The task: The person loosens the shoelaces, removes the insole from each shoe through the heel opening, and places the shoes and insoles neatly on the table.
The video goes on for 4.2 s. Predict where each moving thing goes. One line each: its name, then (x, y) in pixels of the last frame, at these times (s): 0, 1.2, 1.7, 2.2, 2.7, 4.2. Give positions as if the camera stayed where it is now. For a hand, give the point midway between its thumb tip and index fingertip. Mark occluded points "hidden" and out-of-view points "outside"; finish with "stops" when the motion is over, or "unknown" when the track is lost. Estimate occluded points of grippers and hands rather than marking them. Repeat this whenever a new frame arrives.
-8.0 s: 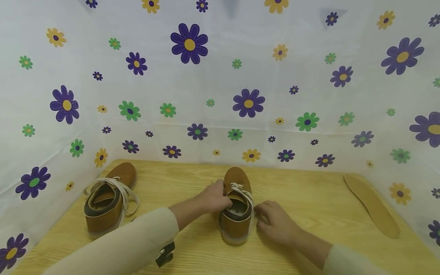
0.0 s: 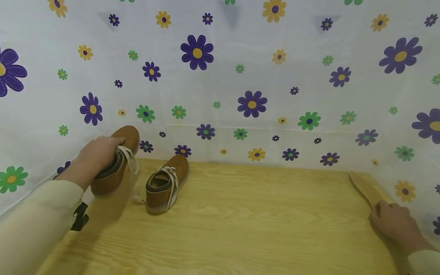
brown leather shoe with white laces: (115, 162) (171, 162) (191, 179) (205, 193) (213, 206) (214, 206)
left hand: (121, 141) (173, 139) (192, 156) (206, 171) (207, 180) (207, 186)

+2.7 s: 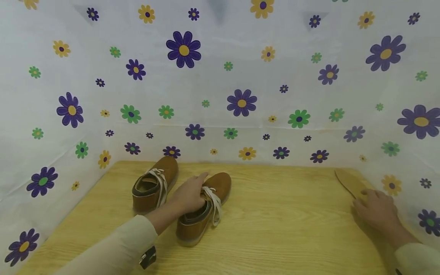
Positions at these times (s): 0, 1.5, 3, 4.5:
brown leather shoe with white laces: (203, 209) (205, 208) (220, 209) (236, 210)
left hand: (197, 182) (198, 188) (213, 189) (229, 190)
right hand: (344, 191) (309, 184) (279, 183) (250, 197)

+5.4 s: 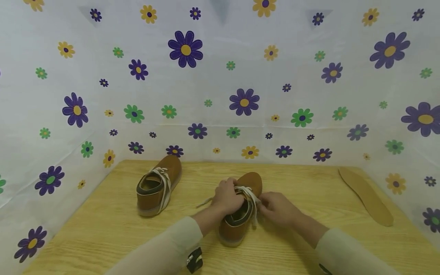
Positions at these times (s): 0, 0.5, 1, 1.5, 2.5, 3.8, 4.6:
brown leather shoe with white laces: (240, 209) (238, 209) (240, 210) (242, 213) (243, 214) (248, 213) (250, 213)
right hand: (249, 201) (253, 191) (250, 187) (252, 191) (247, 199) (249, 198) (251, 197)

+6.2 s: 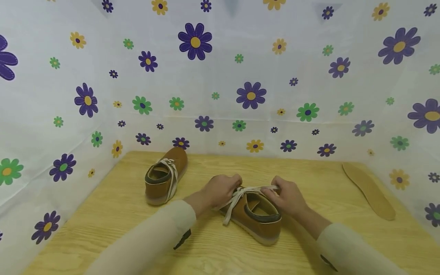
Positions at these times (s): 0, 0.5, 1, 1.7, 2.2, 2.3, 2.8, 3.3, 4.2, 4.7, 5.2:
left hand: (232, 181) (230, 182) (224, 187) (237, 199) stops
right hand: (259, 187) (267, 178) (264, 178) (249, 183) (247, 195) (246, 197) (259, 178) (265, 171) (268, 165) (266, 163) (266, 170)

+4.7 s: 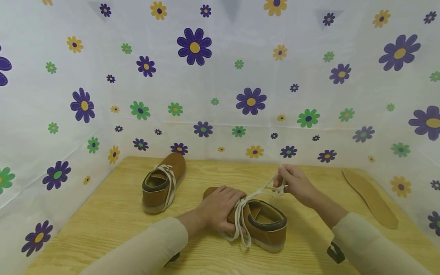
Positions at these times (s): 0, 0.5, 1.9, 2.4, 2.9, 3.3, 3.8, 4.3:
right hand: (267, 170) (266, 177) (254, 191) (247, 198) (242, 194) (244, 194) (254, 194) (264, 190)

